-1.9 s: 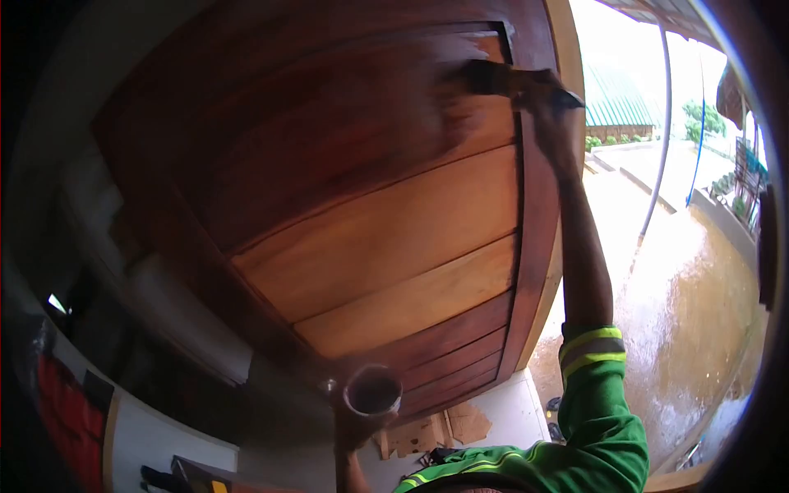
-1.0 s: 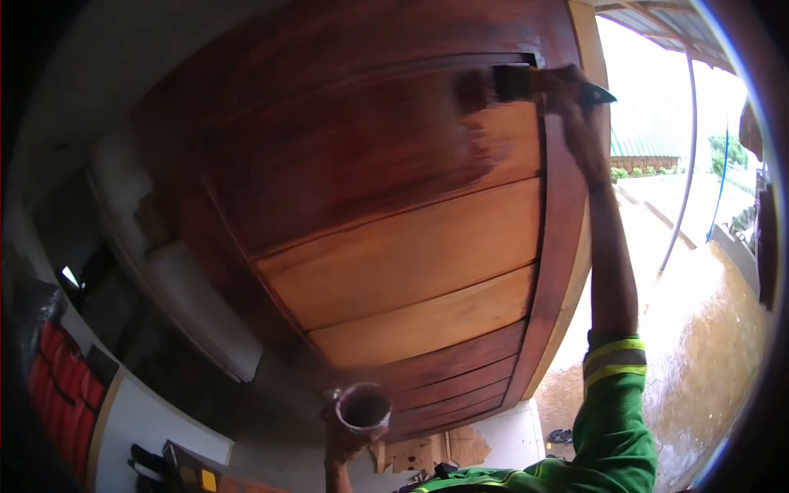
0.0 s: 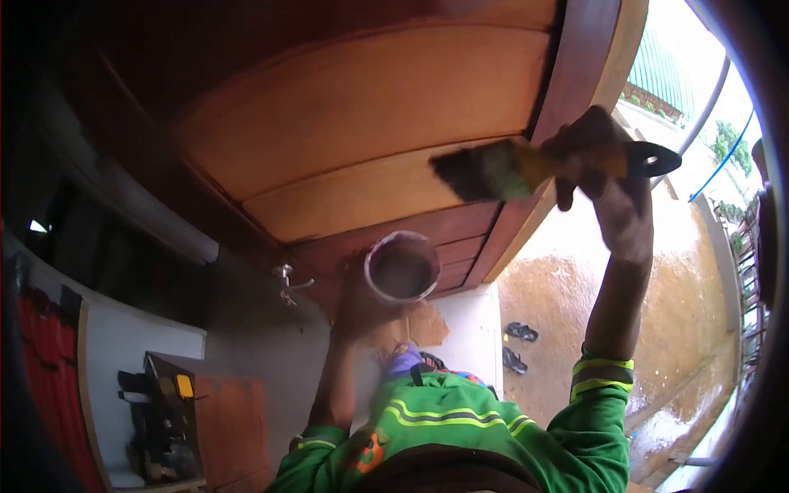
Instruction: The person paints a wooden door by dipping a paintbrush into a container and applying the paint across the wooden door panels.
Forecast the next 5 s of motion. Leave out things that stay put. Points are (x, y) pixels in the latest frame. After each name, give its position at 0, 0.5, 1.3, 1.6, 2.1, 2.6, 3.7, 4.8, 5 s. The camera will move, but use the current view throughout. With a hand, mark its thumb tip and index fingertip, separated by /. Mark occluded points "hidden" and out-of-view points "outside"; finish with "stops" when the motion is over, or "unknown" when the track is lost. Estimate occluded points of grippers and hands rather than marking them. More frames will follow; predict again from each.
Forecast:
paintbrush with yellow and blue handle: (542, 166) (458, 205) (455, 210) (472, 216) (493, 213) (522, 158) outside outside (586, 11)
small round container of dark paint: (402, 267) (439, 244) (422, 227) (425, 228) (430, 219) (427, 215) (391, 216) (398, 215) (398, 216)
left hand: (421, 307)/(392, 245) (454, 282)/(433, 217) (432, 267)/(417, 208) (435, 267)/(419, 203) (440, 259)/(419, 192) (442, 244)/(430, 196) (409, 244)/(388, 195) (421, 245)/(399, 192) (419, 246)/(397, 192)
right hand: (575, 166)/(551, 150) (448, 211)/(454, 209) (462, 220)/(464, 209) (512, 219)/(492, 219) (526, 217)/(513, 209) (571, 174)/(542, 161) outside outside (580, 25)/(581, 16)

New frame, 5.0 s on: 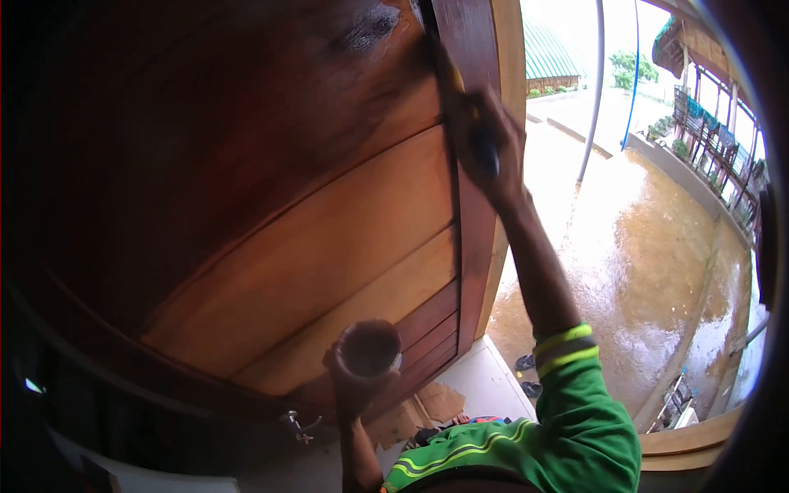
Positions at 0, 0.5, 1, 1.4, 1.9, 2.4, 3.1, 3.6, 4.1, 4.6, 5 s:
paintbrush with yellow and blue handle: (460, 94) (460, 113) (462, 142) (295, 290) (316, 354) (324, 327) (349, 192) (409, 175) (300, 239) (349, 137) (454, 144)
small round container of dark paint: (369, 350) (373, 351) (366, 359) (360, 375) (343, 384) (341, 367) (360, 353) (331, 355) (330, 351) (329, 351) (325, 356)
left hand: (397, 367)/(359, 330) (400, 367)/(361, 329) (395, 371)/(352, 333) (387, 397)/(343, 359) (372, 405)/(321, 373) (371, 390)/(314, 353) (388, 372)/(341, 336) (364, 372)/(318, 342) (366, 372)/(326, 337) (357, 370)/(314, 341) (352, 373)/(308, 344)
right hand: (459, 112)/(456, 102) (459, 137)/(460, 126) (447, 162)/(457, 154) (292, 309)/(279, 298) (323, 364)/(315, 353) (345, 321)/(332, 312) (357, 243)/(347, 216) (405, 202)/(407, 196) (319, 273)/(312, 262) (366, 175)/(354, 139) (466, 164)/(455, 149)

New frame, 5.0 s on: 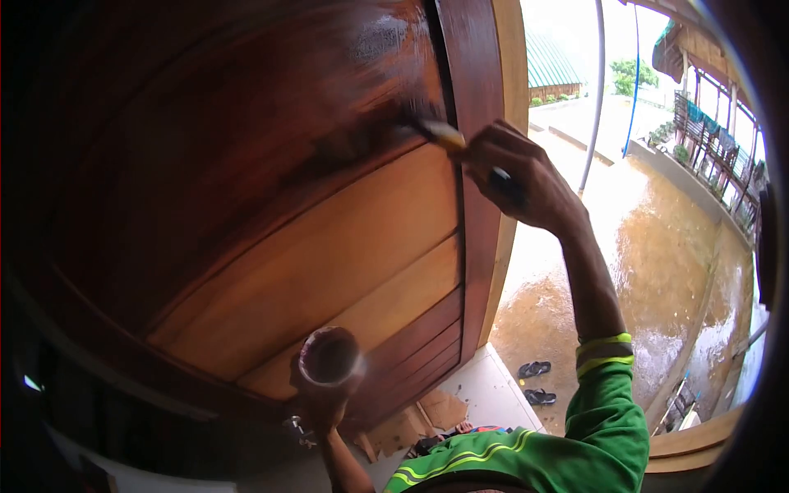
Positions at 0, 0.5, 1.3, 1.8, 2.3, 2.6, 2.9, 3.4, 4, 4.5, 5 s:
paintbrush with yellow and blue handle: (459, 150) (465, 108) (474, 15) (479, 14) (449, 69) (309, 134) (433, 112) (477, 153) (480, 20) (414, 142) (311, 160)
right hand: (470, 170)/(459, 155) outside (436, 21)/outside outside/(454, 3) (428, 97)/(429, 76) (339, 169)/(330, 135) (432, 129)/(435, 126) (490, 180)/(482, 169) (497, 30)/(488, 23) (408, 188)/(406, 161) (319, 210)/(308, 178)

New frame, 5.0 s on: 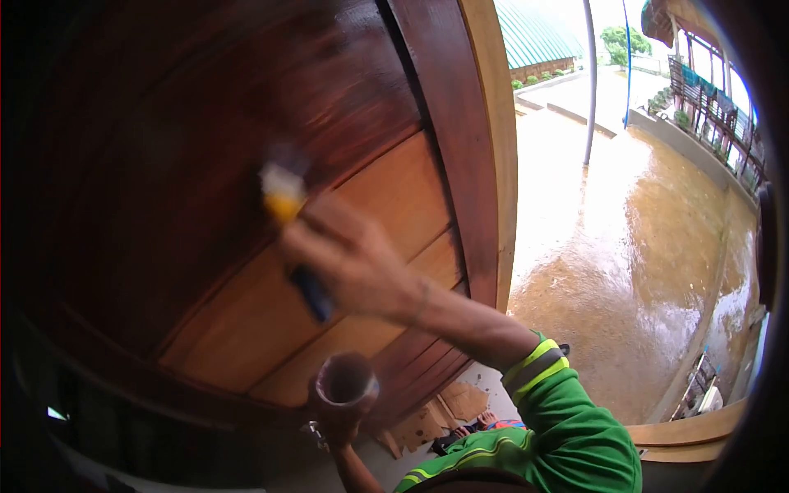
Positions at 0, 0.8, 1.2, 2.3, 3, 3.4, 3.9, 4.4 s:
paintbrush with yellow and blue handle: (288, 216) (336, 193) (427, 183) (247, 318) (218, 362) (452, 139) (441, 164) (438, 178)
small round container of dark paint: hidden hidden hidden (325, 410) (323, 423) (319, 441) (326, 438) (331, 436)
right hand: (304, 258)/(286, 237) (337, 238)/(331, 224) (390, 235)/(395, 211) (244, 325)/(253, 314) (222, 367)/(214, 352) (457, 128)/(464, 135) (411, 172)/(431, 185) (440, 201)/(430, 182)

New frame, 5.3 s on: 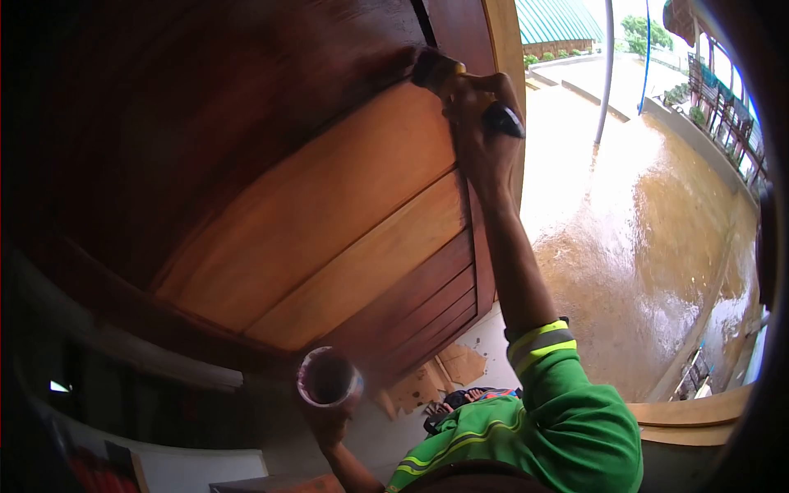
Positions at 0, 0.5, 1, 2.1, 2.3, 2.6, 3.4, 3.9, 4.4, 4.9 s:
paintbrush with yellow and blue handle: (461, 89) (422, 123) (365, 176) (222, 204) (393, 144) (307, 227) (163, 291) (240, 247) (233, 293) (191, 289)
small round container of dark paint: (328, 377) (323, 381) (332, 377) (321, 378) (319, 380) (314, 384) (298, 394) (302, 394) (295, 405) (296, 406)
left hand: (356, 391)/(319, 363) (345, 402)/(307, 376) (362, 387)/(322, 356) (350, 380)/(318, 359) (346, 381)/(319, 361) (340, 386)/(318, 368) (324, 401)/(287, 385) (327, 405)/(284, 388) (319, 414)/(283, 395) (322, 419)/(274, 404)
right hand: (452, 90)/(459, 87) (445, 119)/(439, 129) (371, 179)/(368, 183) (237, 231)/(219, 212) (380, 165)/(378, 149) (296, 245)/(305, 236) (166, 295)/(164, 275) (231, 248)/(221, 238) (233, 302)/(227, 292) (195, 292)/(190, 287)

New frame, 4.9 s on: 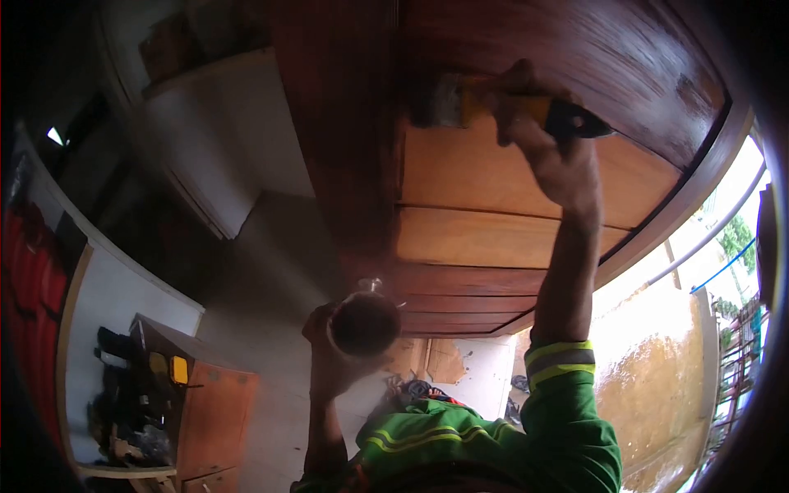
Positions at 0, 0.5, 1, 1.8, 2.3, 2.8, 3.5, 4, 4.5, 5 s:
paintbrush with yellow and blue handle: (493, 105) (479, 81) (562, 120) (518, 160) (491, 139) (482, 104) (443, 131) (432, 130) (484, 123) (536, 156)
left hand: (384, 357)/(338, 307) (389, 359)/(341, 310) (388, 360)/(341, 309) (392, 359)/(363, 306) (393, 359)/(350, 301) (390, 360)/(343, 303) (393, 359)/(350, 307) stops
right hand: (501, 115)/(490, 102) (472, 70)/(467, 72) (580, 109)/(569, 105) (476, 166)/(492, 157) (488, 147)/(486, 132) (467, 108)/(472, 103) (435, 149)/(440, 134) (414, 154)/(418, 130) (454, 138)/(461, 122) (500, 162)/(511, 150)

